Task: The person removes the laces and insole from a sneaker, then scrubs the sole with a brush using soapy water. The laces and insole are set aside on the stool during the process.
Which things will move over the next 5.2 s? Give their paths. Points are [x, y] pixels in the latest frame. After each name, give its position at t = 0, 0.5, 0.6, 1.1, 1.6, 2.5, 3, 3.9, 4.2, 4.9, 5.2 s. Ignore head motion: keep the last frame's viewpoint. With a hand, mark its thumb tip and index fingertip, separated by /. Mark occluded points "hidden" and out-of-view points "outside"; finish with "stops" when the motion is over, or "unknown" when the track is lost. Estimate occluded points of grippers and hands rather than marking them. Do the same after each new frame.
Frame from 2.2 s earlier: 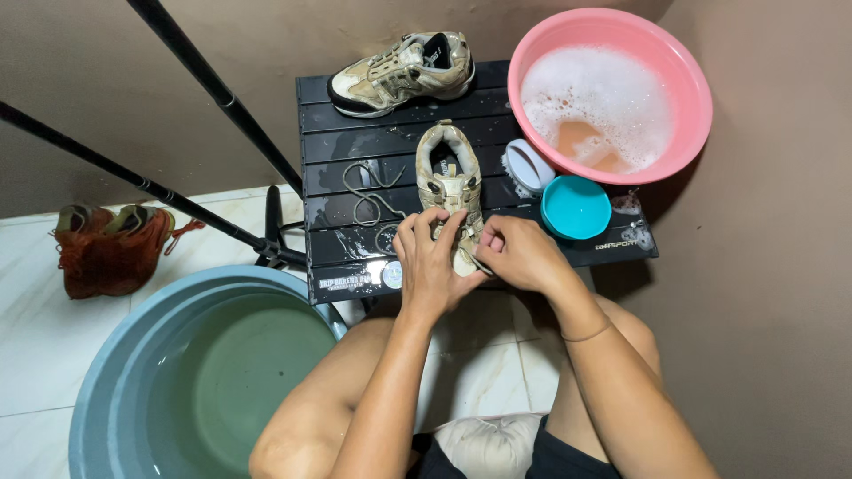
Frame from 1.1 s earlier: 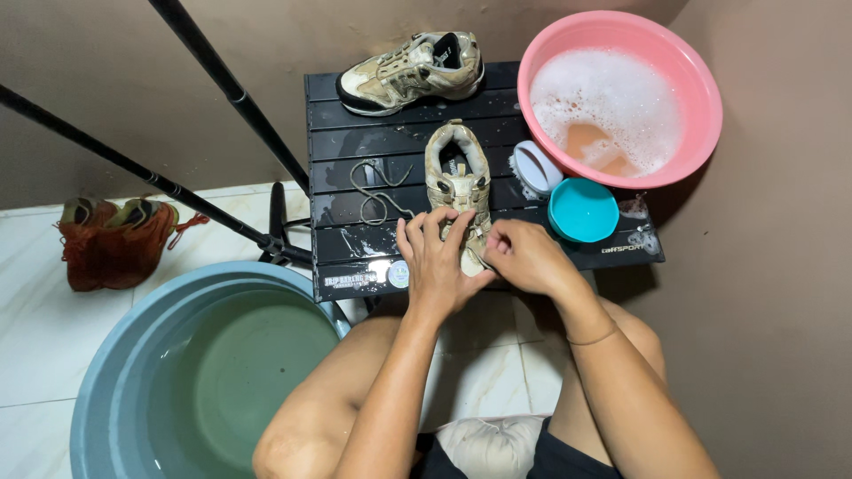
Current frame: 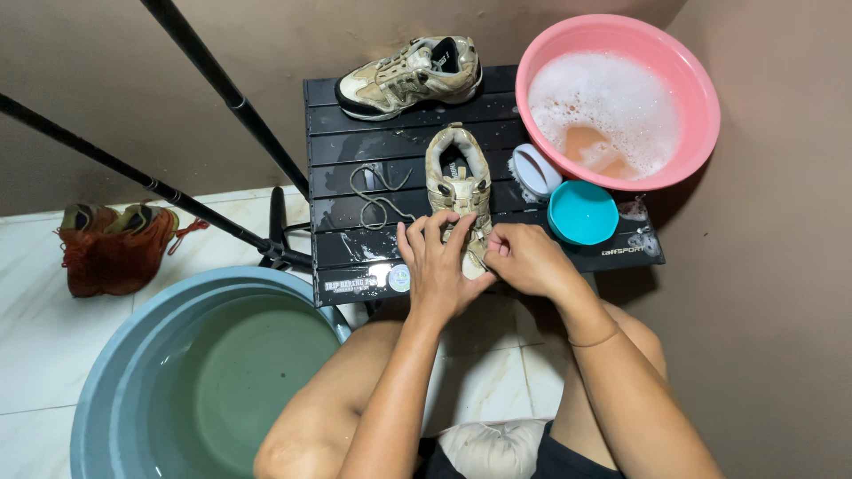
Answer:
beige sneaker: [462, 198] [462, 199] [462, 197] [462, 197] [463, 199] [479, 223] stops
gray shoelace: [385, 208] [383, 208] [384, 207] [384, 207] [386, 210] [398, 221] stops
left hand: [490, 277]/[473, 217] [490, 279]/[474, 217] [490, 279]/[474, 216] [488, 277]/[474, 217] [489, 276]/[474, 223] [499, 312]/[478, 243] stops
right hand: [489, 256]/[497, 258] [486, 245]/[492, 243] [487, 245]/[491, 248] [493, 258]/[501, 260] [482, 252]/[490, 246] [504, 273]/[509, 267] [505, 272]/[511, 273] [507, 266]/[512, 261] [505, 274]/[512, 268] [505, 273]/[511, 271] [512, 278]/[523, 283]

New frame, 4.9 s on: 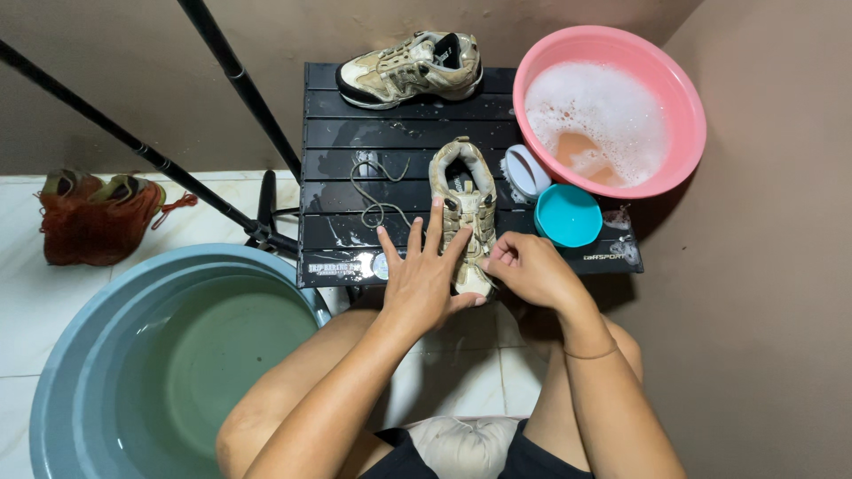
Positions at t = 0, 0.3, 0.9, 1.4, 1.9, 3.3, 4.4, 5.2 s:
gray shoelace: [383, 206] [384, 207] [389, 213] [417, 223] [407, 219] [463, 239] stops
left hand: [479, 302]/[468, 231] [481, 302]/[468, 231] [491, 291]/[490, 246] [395, 201]/[405, 190] [458, 265]/[461, 213] [470, 288]/[454, 229] stops
right hand: [488, 267]/[494, 266] [494, 274]/[505, 279] [496, 264]/[495, 265] [506, 281]/[505, 260] [503, 237]/[507, 215] [483, 262]/[487, 253] [474, 260]/[473, 255] [478, 261]/[477, 255]

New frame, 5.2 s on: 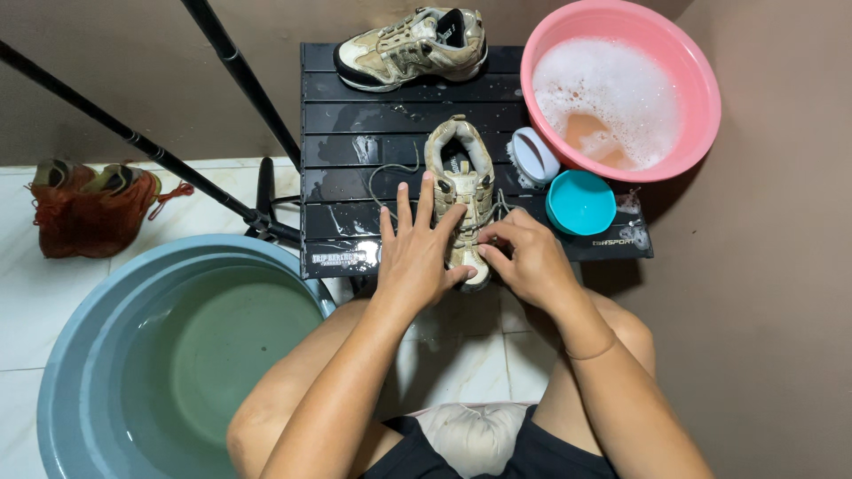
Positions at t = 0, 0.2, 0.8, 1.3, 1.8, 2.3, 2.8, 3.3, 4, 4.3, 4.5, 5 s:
gray shoelace: [473, 226] [475, 224] [476, 224] [485, 222] [483, 223] [482, 222] [491, 216] [485, 226] [496, 215] stops
right hand: [483, 249]/[483, 242] [480, 249]/[480, 249] [479, 247]/[477, 242] [500, 234]/[500, 221] [480, 250]/[481, 249] [488, 244]/[485, 234] [480, 249]/[481, 245] [491, 237]/[487, 223] [480, 251]/[485, 247] [517, 221]/[517, 213] [482, 247]/[479, 237] [502, 233]/[502, 220]

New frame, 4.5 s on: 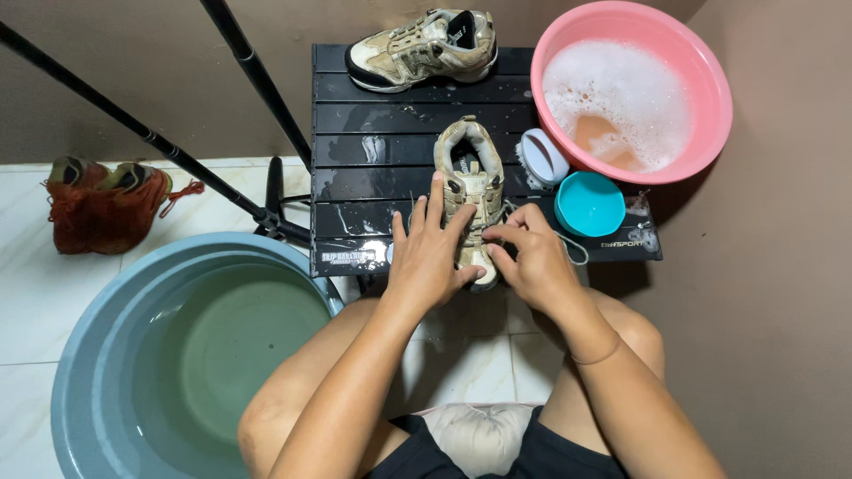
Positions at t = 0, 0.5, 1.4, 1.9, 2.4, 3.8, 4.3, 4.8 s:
beige sneaker: [471, 198] [472, 198] [472, 198] [473, 198] [471, 199] [472, 199] [472, 198] [466, 173]
gray shoelace: [506, 217] [504, 222] [514, 214] [508, 219] [516, 213] [502, 223] [504, 216] [493, 199]
left hand: [479, 272]/[471, 209] [480, 273]/[472, 209] [480, 272]/[471, 210] [481, 272]/[472, 210] [481, 272]/[473, 208] [481, 271]/[474, 208] [482, 264]/[440, 179] [456, 235]/[411, 175]
right hand: [491, 248]/[487, 238] [510, 233]/[511, 221] [488, 252]/[484, 239] [514, 230]/[516, 229] [489, 250]/[488, 245] [509, 245]/[505, 229] [506, 248]/[512, 212] [502, 248]/[523, 191]

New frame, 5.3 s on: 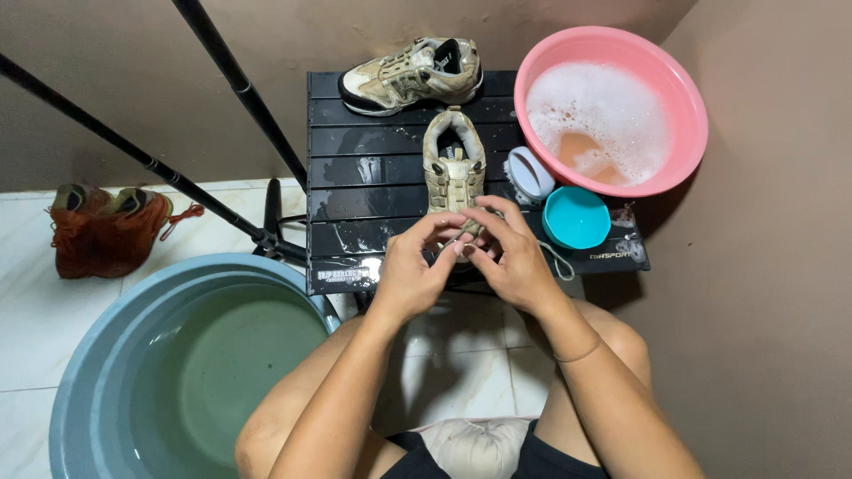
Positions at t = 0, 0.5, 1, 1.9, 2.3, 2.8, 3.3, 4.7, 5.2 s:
gray shoelace: [474, 229] [490, 242] [460, 241] [441, 252] [451, 256] [480, 245] [472, 241] [462, 246] [473, 241]
left hand: [467, 243]/[470, 219] [394, 217]/[385, 199] [433, 231]/[410, 221] [379, 223]/[400, 223] [425, 225]/[444, 233] [447, 247]/[464, 260] [469, 253]/[480, 252] [459, 249]/[470, 229] [476, 255]/[490, 248]
right hand: [468, 247]/[464, 210] [433, 268]/[424, 256] [459, 243]/[451, 255] [459, 265]/[449, 258] [474, 241]/[462, 235] [512, 227]/[505, 213] [494, 227]/[494, 214] [477, 241]/[481, 232] [486, 236]/[494, 225]

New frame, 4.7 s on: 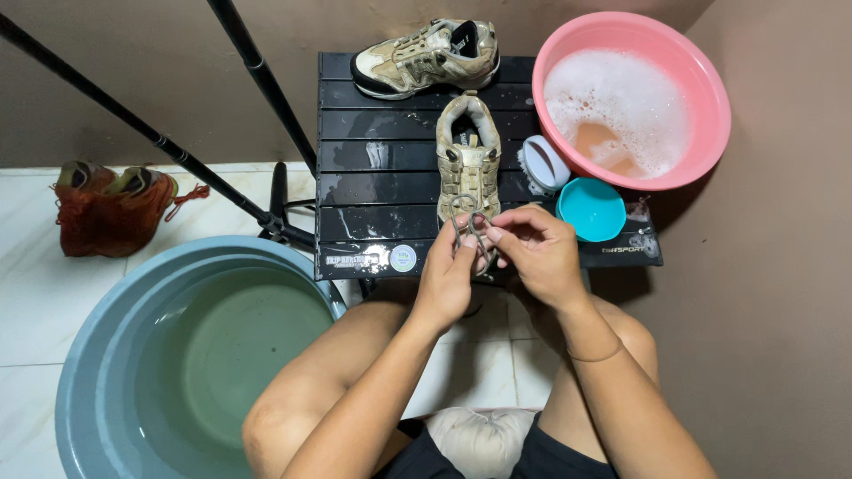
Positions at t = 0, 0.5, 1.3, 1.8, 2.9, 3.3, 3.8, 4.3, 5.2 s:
gray shoelace: [474, 236] [485, 231] [407, 214] [483, 245] [477, 237] [485, 238] [412, 208] [474, 242] [482, 243]
left hand: [471, 238]/[483, 219] [488, 245]/[502, 238] [408, 202]/[420, 191] [465, 236]/[478, 240] [488, 247]/[490, 236] [507, 259]/[507, 242] [424, 204]/[423, 185] [481, 244]/[480, 227] [484, 245]/[492, 230]
right hand: [490, 231]/[494, 221] [500, 225]/[508, 215] [482, 261]/[478, 253] [542, 215]/[543, 194] [507, 238]/[508, 218] [506, 231]/[514, 213] [466, 288]/[452, 275] [508, 248]/[505, 224] [500, 242]/[505, 225]

